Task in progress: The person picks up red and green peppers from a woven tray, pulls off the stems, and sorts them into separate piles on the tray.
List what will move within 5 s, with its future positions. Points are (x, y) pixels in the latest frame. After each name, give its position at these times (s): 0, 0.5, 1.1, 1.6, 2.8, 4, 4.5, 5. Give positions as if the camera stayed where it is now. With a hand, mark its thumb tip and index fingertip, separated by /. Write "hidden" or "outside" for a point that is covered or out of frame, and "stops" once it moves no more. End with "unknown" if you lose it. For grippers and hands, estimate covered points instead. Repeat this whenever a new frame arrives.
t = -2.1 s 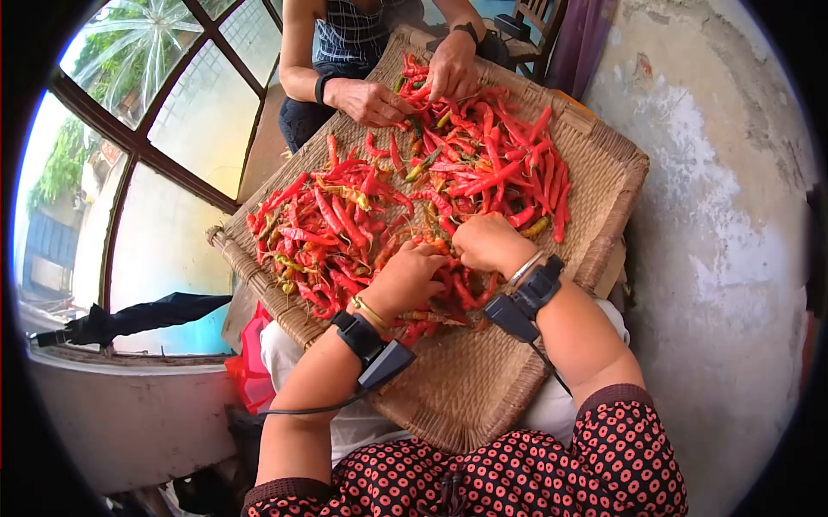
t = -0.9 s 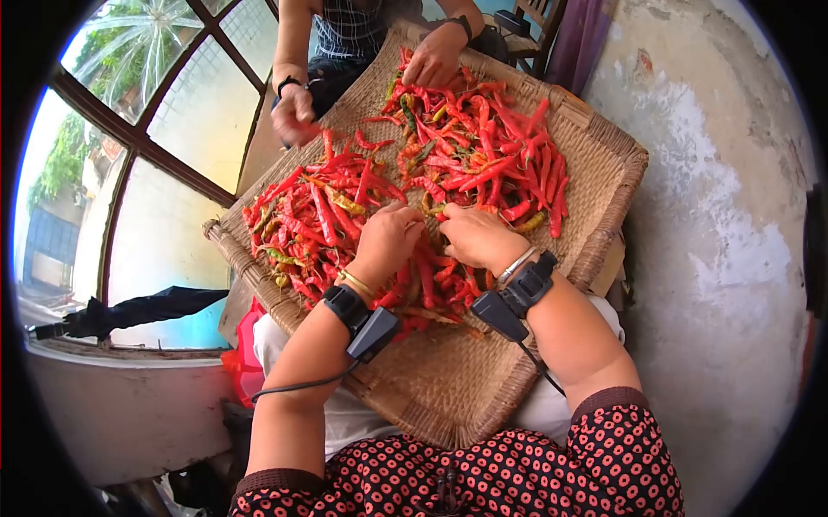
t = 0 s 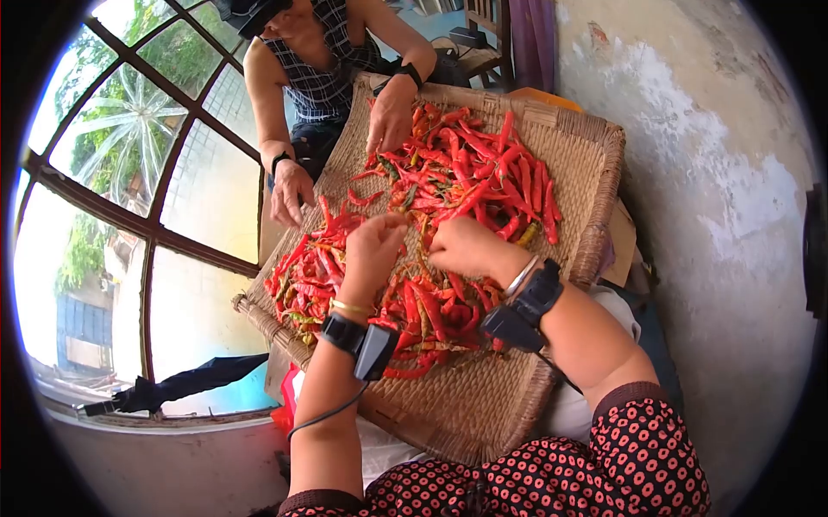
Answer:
red chili pepper: hidden hidden hidden hidden hidden (430, 271) (431, 202) hidden
left hand: (402, 230)/(397, 224) (429, 299)/(426, 284) (435, 301)/(432, 292) (446, 310)/(441, 295) (407, 276)/(412, 262) (424, 278)/(420, 260) (424, 286)/(423, 268) (428, 290)/(423, 282)
right hand: (434, 259)/(442, 255) (467, 239)/(451, 207) (438, 198)/(444, 188) (445, 253)/(438, 241) (428, 261)/(421, 257) (441, 281)/(444, 269) (439, 212)/(440, 209) (453, 277)/(459, 266)

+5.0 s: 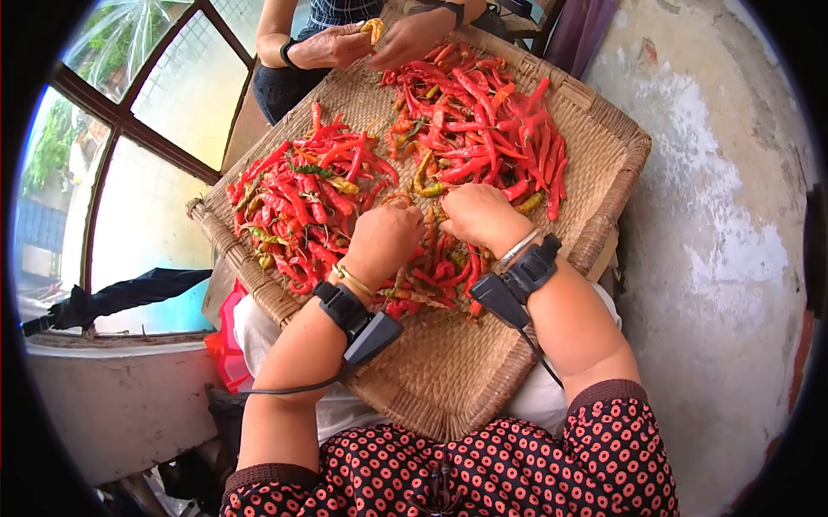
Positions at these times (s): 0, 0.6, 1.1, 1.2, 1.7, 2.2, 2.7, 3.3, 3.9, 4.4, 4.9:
short red chili pepper: hidden hidden (418, 197) (429, 182) (497, 129) hidden hidden hidden hidden hidden hidden
long red chili pepper: hidden hidden hidden hidden hidden hidden hidden (409, 203) (452, 121) (465, 105) (465, 105)
left hand: (418, 231)/(413, 221) (416, 260)/(404, 249) (409, 194)/(409, 189) (409, 196)/(410, 189) (411, 236)/(392, 224) (413, 243)/(402, 231) (416, 231)/(412, 209) (398, 192)/(398, 193) (426, 224)/(421, 218) (460, 305)/(485, 261) (453, 239)/(460, 222)
right hand: (449, 223)/(456, 213) (454, 147)/(466, 153) (416, 216)/(422, 207) (428, 200)/(432, 195) (473, 137)/(510, 99) (430, 221)/(431, 204) (444, 199)/(446, 199) (445, 133)/(474, 99) (458, 142)/(454, 128) (445, 158)/(437, 147) (441, 199)/(439, 182)

